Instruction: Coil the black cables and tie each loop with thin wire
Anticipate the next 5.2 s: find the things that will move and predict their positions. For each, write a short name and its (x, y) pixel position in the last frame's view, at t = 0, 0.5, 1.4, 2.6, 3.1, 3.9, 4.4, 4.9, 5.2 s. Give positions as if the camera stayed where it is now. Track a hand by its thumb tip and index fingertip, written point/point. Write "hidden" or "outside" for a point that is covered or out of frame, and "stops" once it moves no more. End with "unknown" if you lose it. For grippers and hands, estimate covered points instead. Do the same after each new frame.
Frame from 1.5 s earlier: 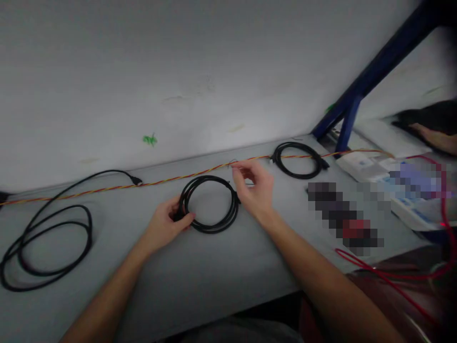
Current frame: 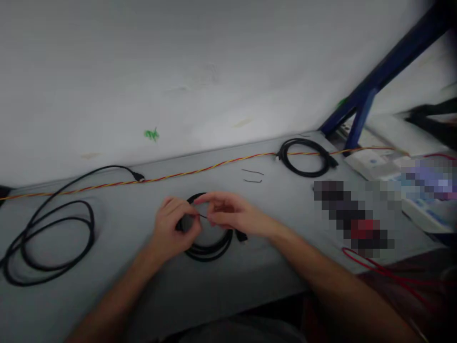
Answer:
thin black wire tie: (204, 216) (205, 222) (240, 169) (251, 171) stops
thin black wire tie: hidden hidden hidden (233, 214) (234, 209) (236, 191) (243, 182) (239, 178) (215, 196)
left hand: (197, 216)/(198, 219) (198, 223)/(191, 233) (185, 202)/(180, 211) (197, 214)/(205, 201) (190, 212)/(205, 199) (184, 217)/(206, 196) (183, 220)/(207, 197) (184, 219)/(206, 201) (201, 216)/(204, 202)
right hand: (205, 220)/(195, 204) (210, 220)/(201, 208) (245, 175)/(241, 167) (237, 217)/(231, 216) (240, 212)/(236, 212) (239, 197)/(234, 188) (249, 180)/(246, 171) (246, 177)/(243, 169) (221, 194)/(217, 188)

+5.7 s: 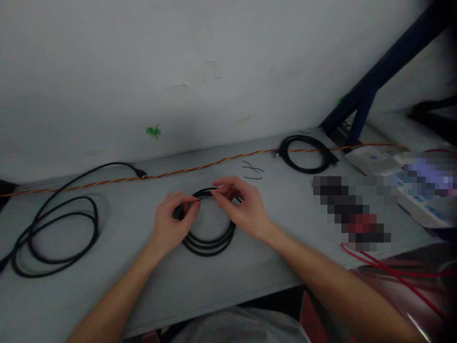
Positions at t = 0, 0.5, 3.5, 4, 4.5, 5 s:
black cable with wide plugs: (209, 223) (209, 223) hidden (219, 246) (221, 257) (198, 253)
left hand: (199, 204)/(199, 204) (204, 212)/(204, 213) unknown

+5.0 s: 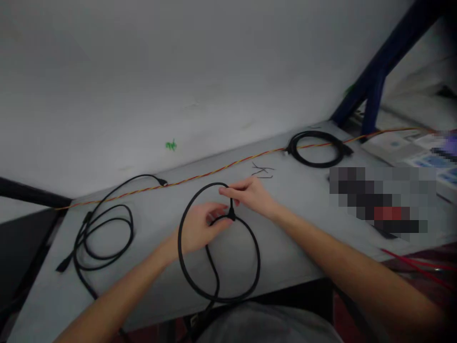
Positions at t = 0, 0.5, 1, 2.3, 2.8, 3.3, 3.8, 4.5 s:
black cable with wide plugs: (218, 244) (189, 236) (139, 212) (127, 234) stops
black cable with a slim plug: (317, 149) (317, 149) (317, 149) (317, 149) (319, 141) (302, 129) (220, 188) (221, 196)
left hand: (231, 221)/(230, 214) (205, 199)/(203, 199) (154, 179)/(151, 183) (231, 231)/(239, 210) (239, 209)/(243, 200) (239, 211)/(244, 201) (197, 182)/(210, 187) (204, 188)/(196, 206)
right hand: (219, 191)/(234, 204) (222, 187)/(215, 183) (217, 210)/(210, 207) (263, 156)/(258, 149) (297, 151)/(301, 151) (300, 135)/(300, 133) (221, 211)/(212, 210) (210, 220)/(206, 217)

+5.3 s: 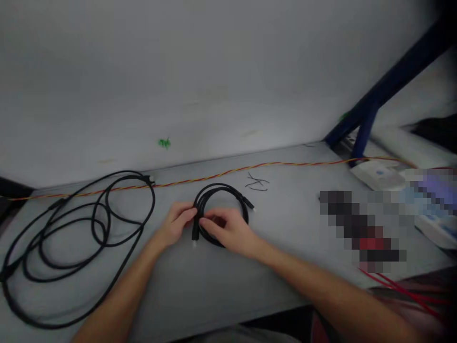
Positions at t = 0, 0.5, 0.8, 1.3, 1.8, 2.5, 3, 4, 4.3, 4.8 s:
black cable with a slim plug: (221, 213) (226, 211) (231, 209) (230, 211) (216, 205) (215, 207) (213, 204) (211, 205) (212, 207) (214, 209)
thin black wire tie: (199, 220) (203, 217) (209, 214) (211, 212) (249, 174) stops
left hand: (198, 209)/(191, 223) (209, 226)/(197, 226) (210, 224)/(208, 222) (212, 219)/(214, 216) (197, 208)/(200, 201) (198, 201)/(198, 199) (198, 201)/(198, 198) (196, 200)/(197, 197) (196, 200)/(197, 198) (193, 202)/(198, 197)
right hand: (201, 221)/(201, 226) (209, 218)/(205, 219) (212, 214)/(211, 215) (208, 212)/(211, 214) (249, 175)/(249, 175) (236, 199)/(240, 196) (235, 193)/(237, 196) (239, 195)/(235, 196) (244, 200)/(237, 198) (243, 200)/(247, 201)

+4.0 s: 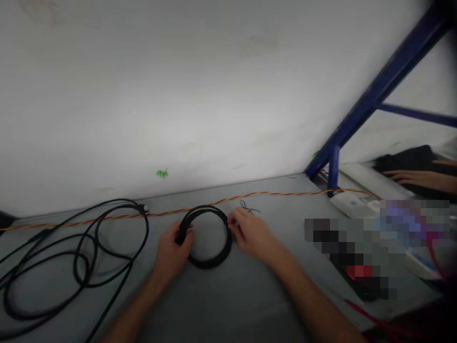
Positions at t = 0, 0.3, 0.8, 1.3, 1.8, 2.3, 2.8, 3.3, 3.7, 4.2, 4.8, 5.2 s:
black cable with a slim plug: (206, 236) (207, 238) (209, 241) (209, 241) (210, 238) (207, 241) (208, 241) (211, 253) (210, 251) stops
thin black wire tie: (229, 225) (231, 225) (237, 224) (237, 223) (241, 217) (256, 199) (249, 208) (232, 222) (222, 232) (213, 236) (211, 244) (213, 257)
left hand: (192, 230)/(193, 227) (192, 230)/(192, 228) (189, 232)/(193, 228) (188, 232)/(193, 227) (189, 232)/(194, 226) (187, 231)/(193, 225) (188, 230)/(193, 225) (188, 238)/(191, 227) (193, 239)/(196, 224) (202, 246)/(209, 242) (188, 242)/(183, 267) (193, 246)/(184, 271)
right hand: (233, 226)/(229, 226) (238, 231)/(231, 229) (237, 231)/(241, 232) (232, 223)/(237, 226) (241, 209)/(246, 212) (265, 196)/(267, 194) (259, 197)/(261, 194) (244, 203)/(246, 203) (233, 210)/(235, 212) (227, 213)/(231, 219) (226, 226)/(226, 223) (228, 250)/(224, 254)

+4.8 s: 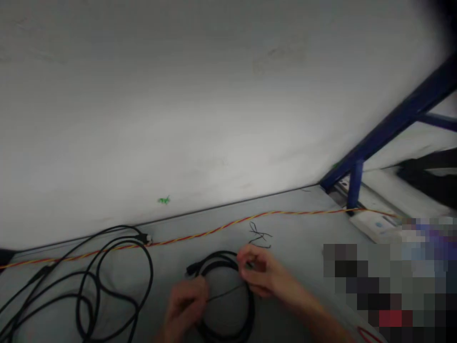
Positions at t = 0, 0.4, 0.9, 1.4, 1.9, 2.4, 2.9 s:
thin black wire tie: (225, 293) (227, 309) (229, 295) (243, 227) (250, 226) stops
left hand: (199, 301)/(195, 322) (205, 306)/(196, 328) (211, 299)/(205, 319) (207, 282)/(206, 290) (197, 267)/(199, 257) stops
right hand: (241, 274)/(239, 263) (245, 302)/(239, 301) (243, 287)/(239, 283) (261, 242)/(255, 236) (271, 235)/(273, 229) (275, 232)/(274, 230) (257, 246)/(255, 246)

